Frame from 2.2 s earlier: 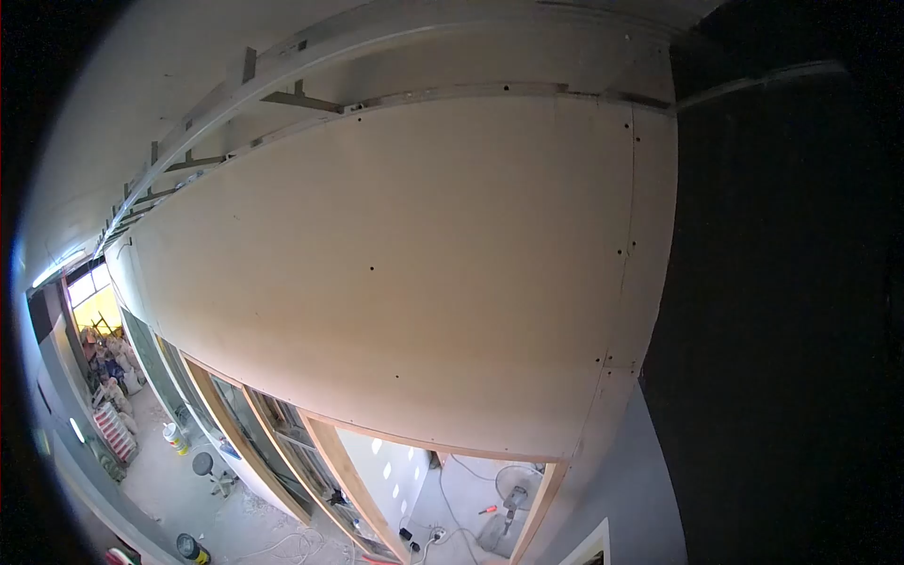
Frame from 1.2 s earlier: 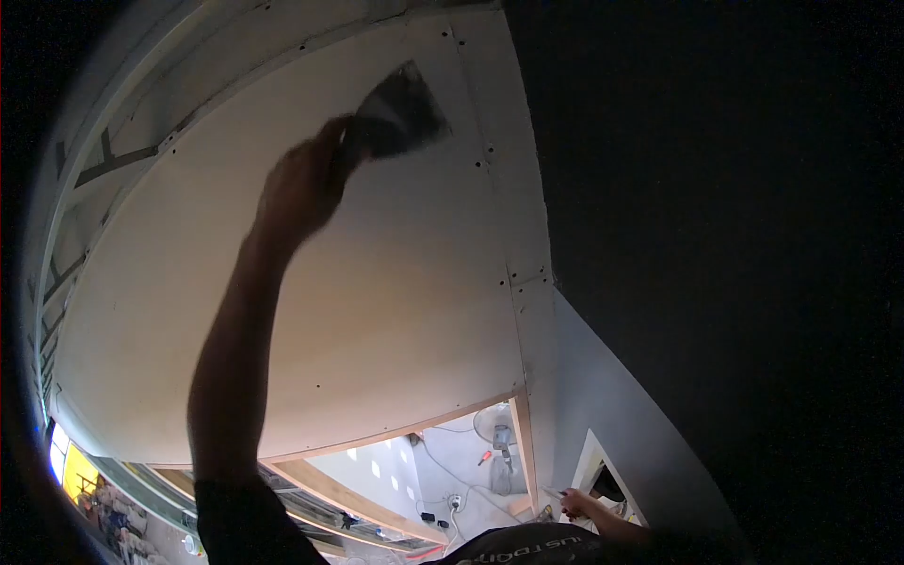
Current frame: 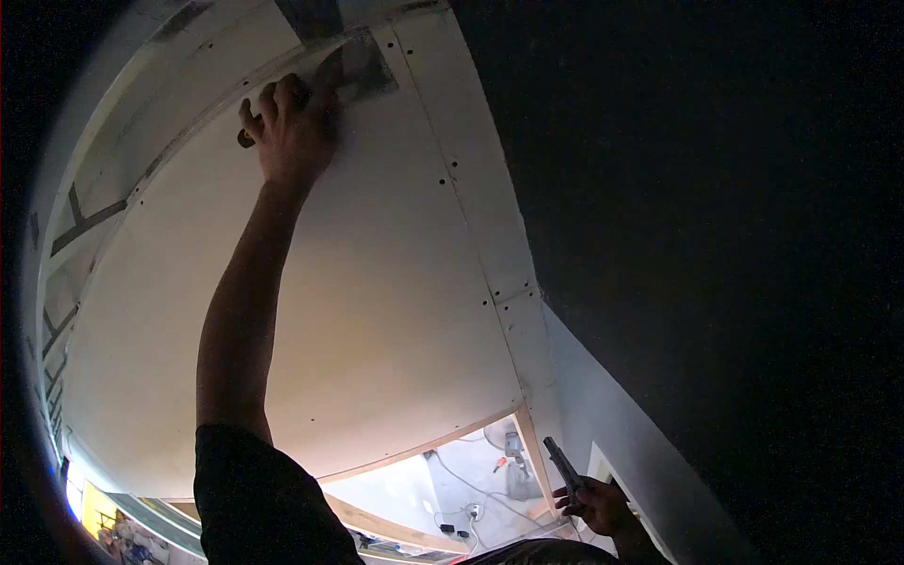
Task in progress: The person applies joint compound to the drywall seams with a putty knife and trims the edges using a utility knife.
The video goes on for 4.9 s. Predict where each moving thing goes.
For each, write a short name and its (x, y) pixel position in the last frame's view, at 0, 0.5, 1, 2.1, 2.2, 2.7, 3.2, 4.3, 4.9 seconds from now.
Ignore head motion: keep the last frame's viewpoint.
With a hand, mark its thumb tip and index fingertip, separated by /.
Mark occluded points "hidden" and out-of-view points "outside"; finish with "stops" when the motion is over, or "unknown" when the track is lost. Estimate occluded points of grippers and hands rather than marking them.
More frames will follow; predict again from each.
wide putty knife with black handle: (322, 92) (297, 107) (273, 122) (316, 90) (319, 85) (320, 82) (316, 74) stops
snap-off utility knife: (565, 470) (525, 409) (480, 405) (507, 440) (511, 442) (513, 442) (509, 419) (454, 50) (423, 57)
left hand: (326, 102)/(334, 65) (320, 93)/(311, 60) (307, 84)/(303, 62) (343, 97)/(327, 69) (343, 93)/(328, 66) (339, 88)/(330, 59) (334, 86)/(326, 50) (343, 84)/(331, 43) (351, 90)/(341, 47)
right hand: (576, 487)/(564, 484) (549, 428)/(539, 437) (498, 417)/(485, 415) (514, 453)/(517, 449) (520, 454)/(524, 451) (524, 457)/(529, 455) (518, 436)/(524, 433) (441, 82)/(459, 47) (425, 74)/(426, 37)

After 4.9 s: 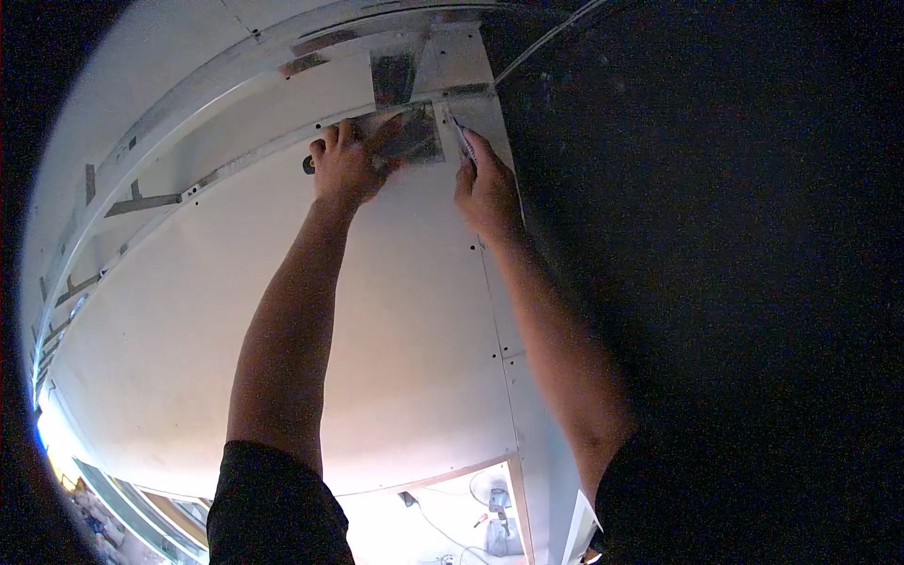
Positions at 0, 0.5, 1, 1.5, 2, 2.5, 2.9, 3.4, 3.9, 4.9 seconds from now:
wide putty knife with black handle: (379, 143) (374, 143) (384, 152) (398, 158) (405, 166) (407, 173) (394, 162) (381, 209) (343, 200) (357, 198)
snap-off utility knife: (466, 147) (446, 134) (462, 148) (484, 169) (502, 214) (502, 238) (498, 224) (453, 197) (428, 190) (441, 192)
left hand: (400, 162)/(397, 121) (398, 157)/(394, 116) (412, 169)/(407, 122) (424, 176)/(417, 133) (434, 183)/(429, 137) (435, 192)/(430, 148) (416, 176)/(405, 140) (396, 224)/(392, 180) (363, 218)/(352, 178) (376, 218)/(356, 181)
right hand: (466, 161)/(471, 130) (452, 152)/(455, 121) (467, 172)/(467, 138) (488, 190)/(488, 158) (503, 238)/(505, 203) (504, 258)/(504, 228) (502, 241)/(500, 215) (462, 214)/(462, 183) (438, 211)/(437, 172) (444, 208)/(442, 171)

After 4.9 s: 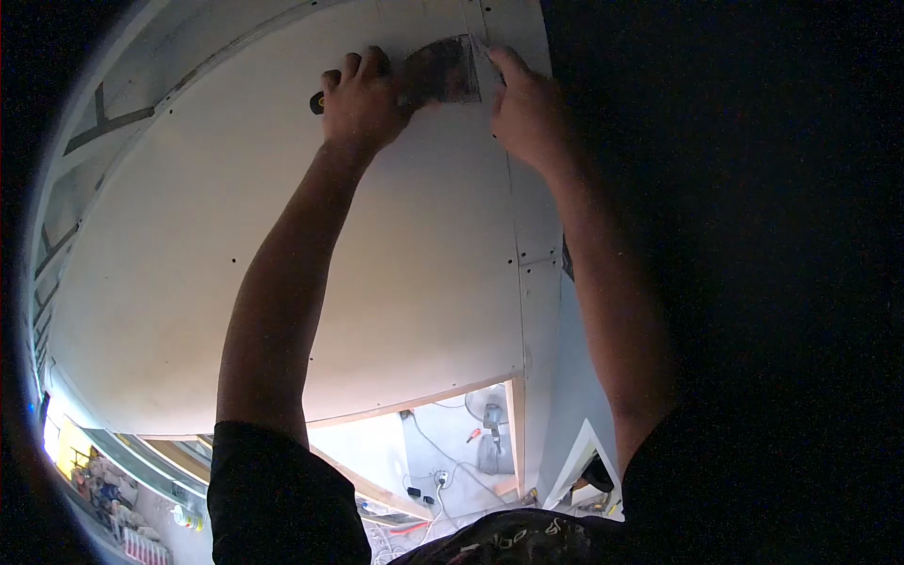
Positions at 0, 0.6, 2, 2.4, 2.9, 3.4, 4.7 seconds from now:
wide putty knife with black handle: (403, 81) (401, 83) (421, 150) (424, 150) (426, 154) (426, 153) (437, 165)
snap-off utility knife: (494, 72) (505, 131) (501, 138) (506, 141) (507, 140) (507, 142) (504, 200)
left hand: (421, 98)/(403, 67) (423, 98)/(426, 56) (434, 163)/(442, 129) (437, 166)/(441, 135) (442, 167)/(425, 140) (441, 165)/(442, 132) (439, 177)/(446, 145)
right hand: (498, 85)/(496, 57) (512, 159)/(510, 128) (511, 158)/(506, 131) (513, 162)/(510, 134) (510, 162)/(506, 135) (511, 164)/(509, 136) (508, 228)/(508, 201)

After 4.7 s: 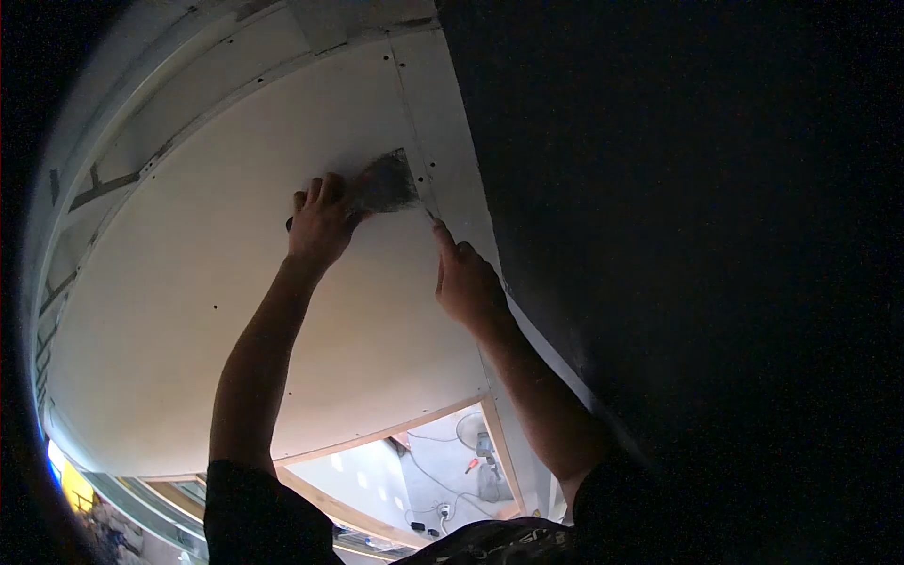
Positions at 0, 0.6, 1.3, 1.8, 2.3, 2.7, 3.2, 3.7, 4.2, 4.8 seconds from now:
wide putty knife with black handle: (359, 196) (360, 201) (380, 323) (353, 231) (363, 211) (365, 209) (363, 212) (365, 241) (383, 275) (380, 267)
snap-off utility knife: (438, 229) (447, 232) (448, 234) (448, 240) (451, 243) (456, 244) (454, 242) (450, 246) stops
left hand: (362, 209)/(366, 171) (369, 220)/(358, 187) (389, 343)/(382, 303) (371, 244)/(360, 223) (377, 222)/(369, 195) (380, 221)/(373, 182) (380, 220)/(374, 185) (388, 252)/(381, 213) (403, 281)/(391, 261) (399, 270)/(392, 245)
right hand: (444, 261)/(443, 229) (454, 267)/(452, 236) (456, 276)/(455, 243) (459, 278)/(454, 235) (458, 278)/(456, 242) (460, 266)/(459, 231) (461, 273)/(457, 241) stops

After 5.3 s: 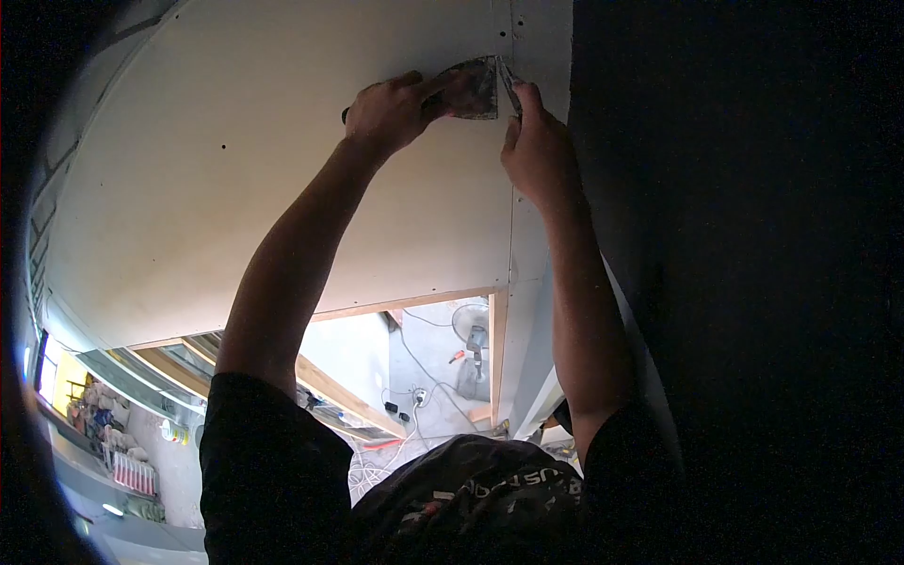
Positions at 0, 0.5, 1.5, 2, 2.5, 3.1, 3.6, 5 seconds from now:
wide putty knife with black handle: (429, 96) (430, 98) (435, 101) (444, 159) (444, 157) (441, 155) (435, 155) (449, 205)
snap-off utility knife: (513, 92) (512, 93) (517, 156) (516, 155) (516, 154) (511, 151) (506, 182) (511, 199)
left hand: (456, 108)/(451, 79) (457, 109)/(449, 86) (459, 112)/(443, 90) (459, 171)/(463, 143) (460, 168)/(468, 138) (459, 168)/(460, 143) (452, 166)/(456, 138) (463, 215)/(467, 184)
right hand: (514, 122)/(519, 91) (513, 123)/(518, 94) (518, 183)/(519, 147) (521, 184)/(522, 157) (520, 185)/(521, 147) (515, 184)/(518, 154) (508, 215)/(511, 176) (514, 232)/(517, 199)

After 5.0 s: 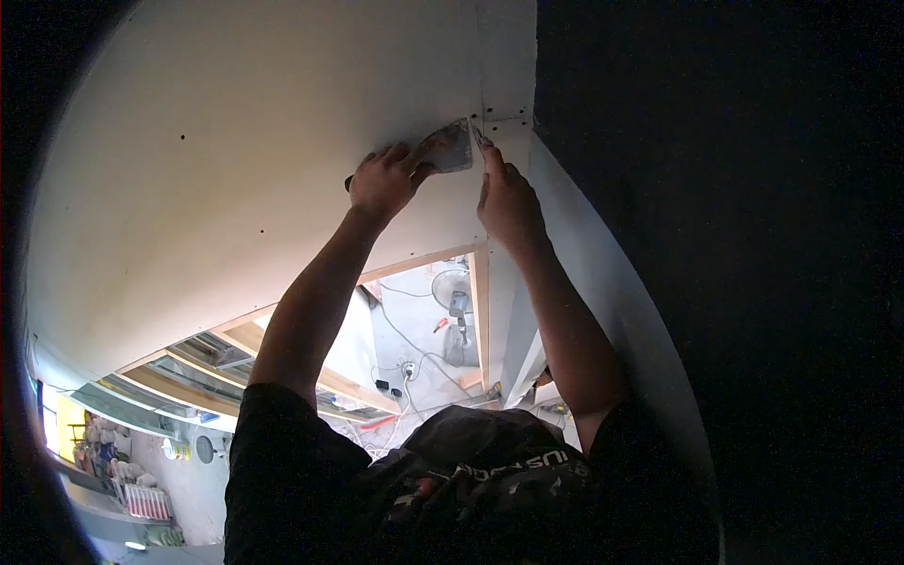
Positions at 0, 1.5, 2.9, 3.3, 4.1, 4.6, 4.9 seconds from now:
wide putty knife with black handle: (418, 160) (415, 157) (426, 194) stops
snap-off utility knife: (483, 147) (483, 189) (481, 187) (482, 189) (482, 218) (484, 233) (482, 218)
left hand: (433, 169)/(435, 136) (432, 163)/(433, 137) (439, 202)/(442, 176) (437, 201)/(441, 177) (436, 201)/(434, 184) (436, 200)/(434, 186) (438, 201)/(441, 179)
right hand: (489, 180)/(489, 147) (485, 221)/(489, 186) (486, 220)/(489, 189) (486, 222)/(487, 192) (482, 245)/(487, 216) (485, 256)/(487, 229) (486, 241)/(490, 211)

